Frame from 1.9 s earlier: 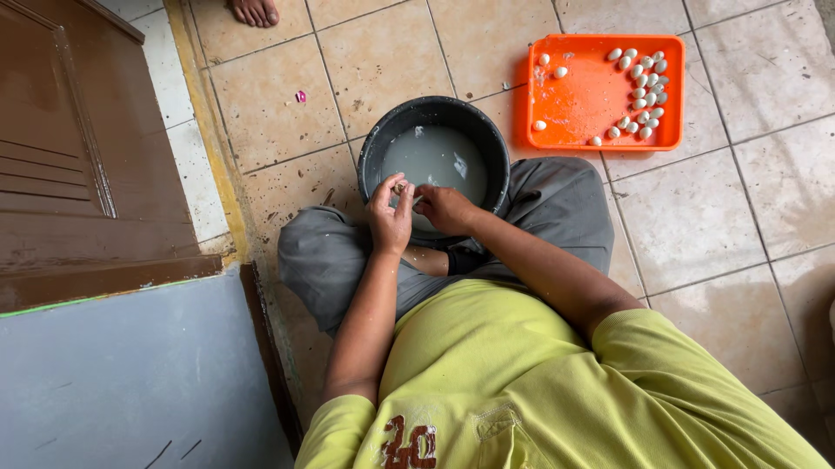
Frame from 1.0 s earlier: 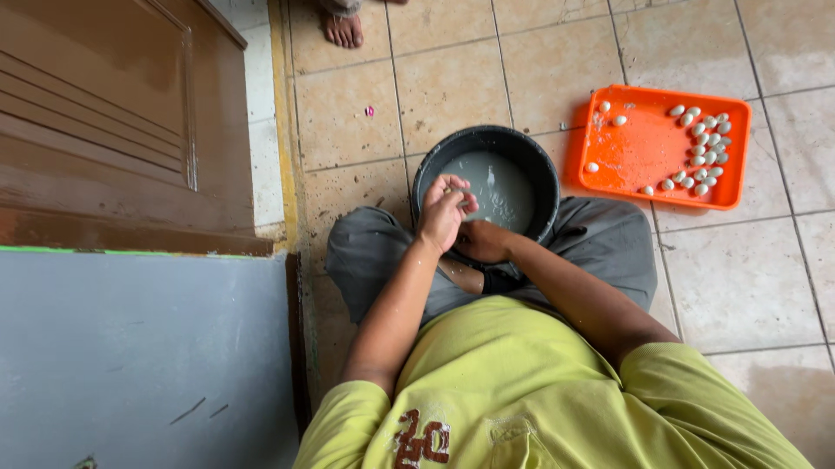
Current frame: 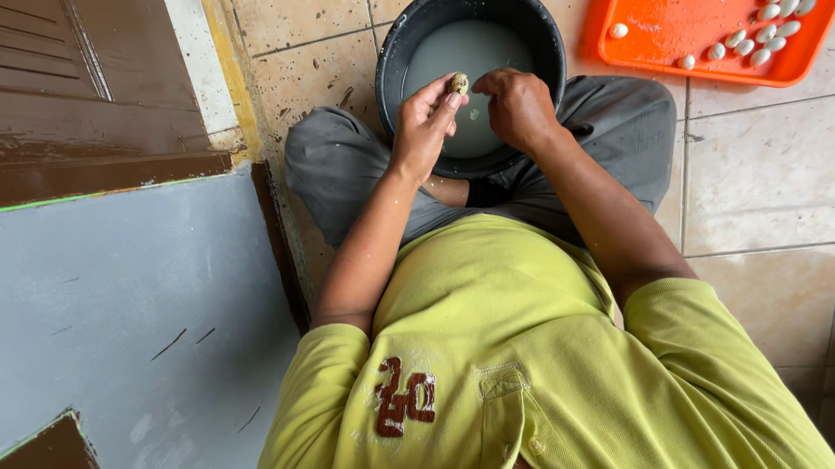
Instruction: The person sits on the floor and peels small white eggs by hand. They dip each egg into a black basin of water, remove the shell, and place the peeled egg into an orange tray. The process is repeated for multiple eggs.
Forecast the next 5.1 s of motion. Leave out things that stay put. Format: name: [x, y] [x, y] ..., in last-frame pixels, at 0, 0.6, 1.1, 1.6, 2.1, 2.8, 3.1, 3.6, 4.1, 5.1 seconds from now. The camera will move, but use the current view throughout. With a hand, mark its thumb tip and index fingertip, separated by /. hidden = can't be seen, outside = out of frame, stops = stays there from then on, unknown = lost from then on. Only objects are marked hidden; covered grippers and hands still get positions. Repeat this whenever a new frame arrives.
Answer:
small speckled quail egg: [458, 85] [459, 95] [468, 102] [470, 105] [477, 112] [472, 104] [475, 106] [487, 116] [492, 159] [482, 132]
left hand: [460, 95]/[463, 73] [464, 101]/[466, 87] [458, 98]/[471, 87] [463, 106]/[476, 93] [465, 118]/[478, 101] [470, 116]/[469, 94] [473, 117]/[475, 95] [484, 121]/[494, 106] [496, 159]/[504, 150] [469, 143]/[479, 117]
right hand: [494, 93]/[476, 83] [471, 98]/[475, 89] [483, 102]/[490, 99] [487, 104]/[484, 97] [494, 90]/[495, 86] [485, 105]/[484, 97] [486, 102]/[492, 96] [520, 109]/[511, 103] [506, 156]/[501, 151] [511, 139]/[514, 130]

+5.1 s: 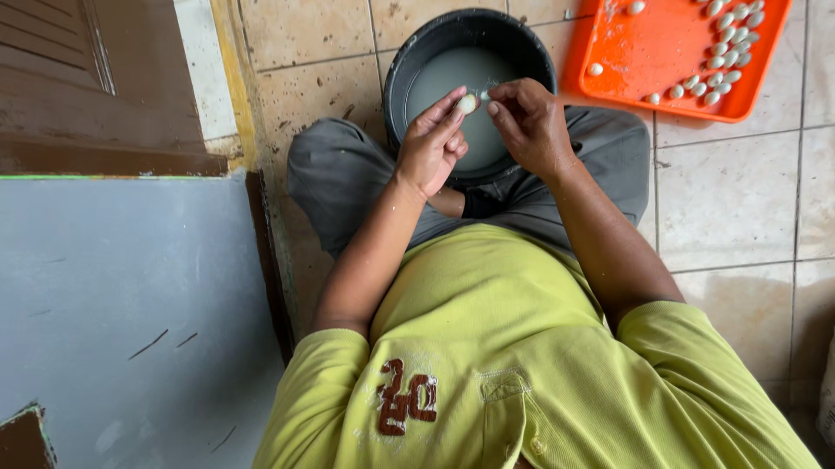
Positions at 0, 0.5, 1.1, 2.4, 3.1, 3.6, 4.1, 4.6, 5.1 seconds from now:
small speckled quail egg: [467, 103] [477, 130] [487, 141] [483, 147] [486, 139] [468, 145] [469, 136] [485, 141] [493, 148]
left hand: [455, 111]/[465, 90] [474, 142]/[476, 121] [483, 152]/[488, 132] [468, 160]/[480, 140] [475, 149]/[488, 128] [465, 148]/[480, 138] [459, 146]/[471, 121] [479, 150]/[484, 133] [484, 154]/[498, 147]
right hand: [492, 107]/[494, 99] [490, 128]/[490, 119] [504, 137]/[502, 131] [527, 123]/[522, 118] [503, 136]/[507, 131] [511, 132]/[509, 126] [474, 149]/[477, 126] [499, 139]/[493, 138] [498, 156]/[503, 146]

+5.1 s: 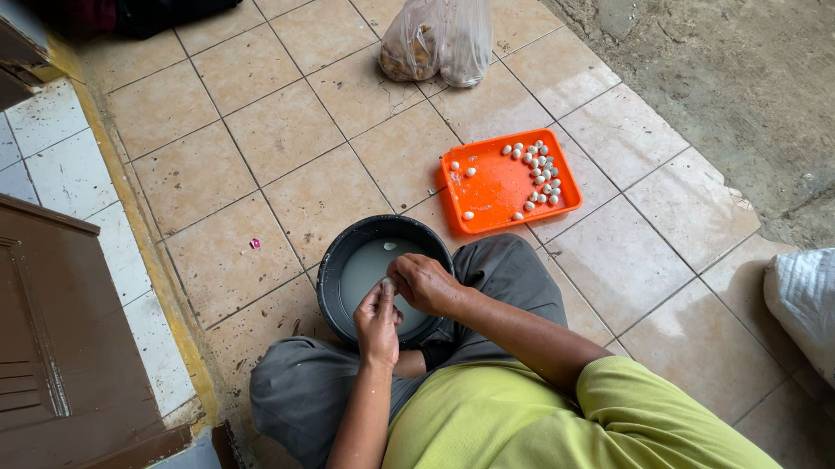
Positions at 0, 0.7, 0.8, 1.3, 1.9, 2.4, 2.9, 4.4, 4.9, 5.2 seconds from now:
small speckled quail egg: [390, 280] [387, 293] [387, 295] [385, 289] [384, 297] [391, 300] [386, 291] [409, 331] [403, 322] [400, 308]
left hand: [388, 287]/[397, 279] [383, 296]/[392, 284] [386, 296]/[392, 284] [378, 294]/[384, 283] [389, 300]/[383, 289] [396, 305]/[394, 290] [395, 299]/[389, 283] [400, 334]/[409, 319] [401, 328]/[402, 319] [390, 314]/[398, 305]
right hand: [393, 283]/[393, 276] [388, 295]/[384, 292] [389, 294]/[386, 292] [396, 278]/[391, 276] [394, 288]/[389, 285] [401, 284]/[395, 282] [389, 282]/[387, 275] [418, 316]/[417, 316] [417, 319]/[411, 318] [412, 298]/[409, 294]

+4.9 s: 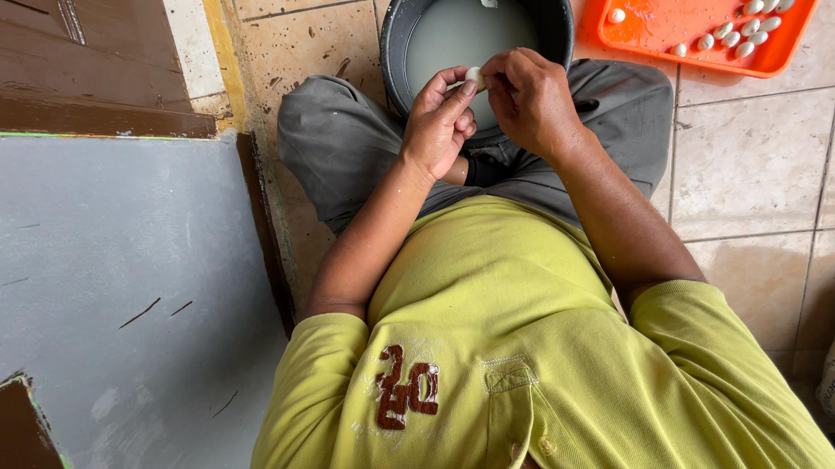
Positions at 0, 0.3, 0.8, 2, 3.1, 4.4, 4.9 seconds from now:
small speckled quail egg: [475, 77] [477, 60] outside hidden hidden hidden hidden
left hand: [469, 83]/[473, 76] [463, 62]/[477, 56] outside [425, 54]/[421, 36] [457, 37]/[465, 23] [449, 20]/[464, 10] [462, 28]/[475, 19]
right hand: [493, 79]/[489, 72] [498, 53]/[498, 46] outside [446, 83]/[443, 60] [485, 25]/[479, 30] outside [490, 16]/[487, 6]

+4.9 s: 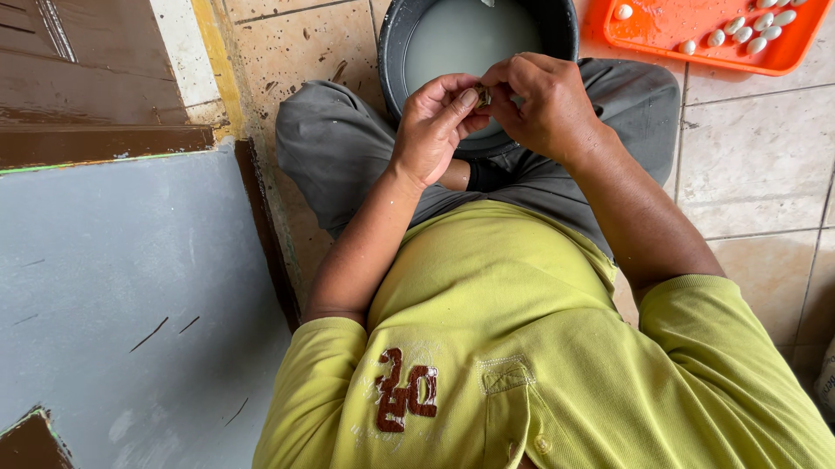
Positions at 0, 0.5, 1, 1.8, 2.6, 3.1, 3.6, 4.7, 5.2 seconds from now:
small speckled quail egg: [481, 96] [483, 91] [480, 94] [484, 93] [487, 99] [489, 105] [489, 91] [500, 67] outside
left hand: [469, 94]/[480, 84] [467, 91]/[485, 80] [466, 94]/[481, 81] [472, 94]/[480, 79] [473, 99]/[489, 84] [475, 104]/[484, 98] [476, 92]/[485, 77] [488, 70]/[495, 61] [548, 8]/outside
right hand: [494, 86]/[492, 81] [501, 86]/[504, 84] [499, 97]/[499, 95] [495, 84]/[491, 78] [530, 65]/[528, 62] [501, 95]/[495, 96] [502, 81]/[503, 82] [527, 60]/[528, 52] outside

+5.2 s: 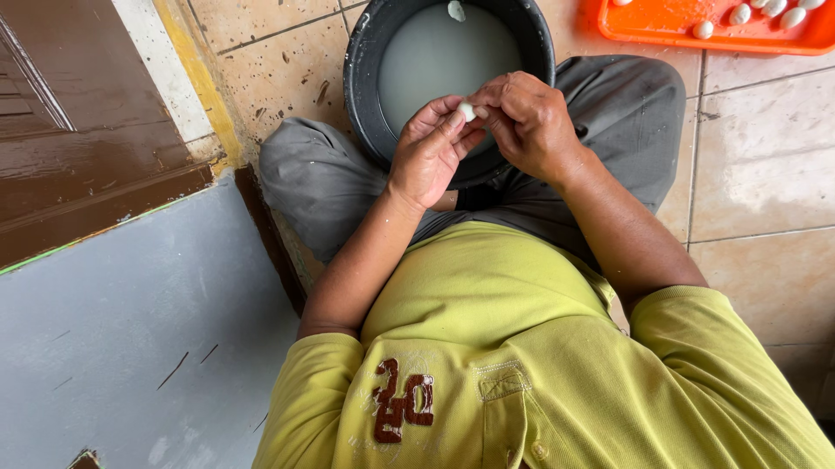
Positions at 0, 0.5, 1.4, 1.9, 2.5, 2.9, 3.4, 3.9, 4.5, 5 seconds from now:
small speckled quail egg: hidden hidden hidden hidden hidden hidden [422, 86] hidden hidden [444, 40]
left hand: [456, 115]/[464, 101] [471, 114]/[460, 76] [419, 97]/[412, 85] [389, 100]/[392, 90] [382, 100]/[391, 67] [363, 156]/[384, 149] [434, 150]/[439, 131] [399, 123]/[415, 114] [426, 93]/[433, 80] [443, 127]/[457, 112]
right hand: [477, 107]/[476, 101] [489, 54]/[478, 36] [422, 52]/[424, 38] [421, 100]/[430, 89] [402, 137]/[414, 124] [397, 164]/[391, 157] [422, 98]/[409, 83] [443, 120]/[446, 111] [436, 84]/[429, 60] [440, 46]/[441, 29]

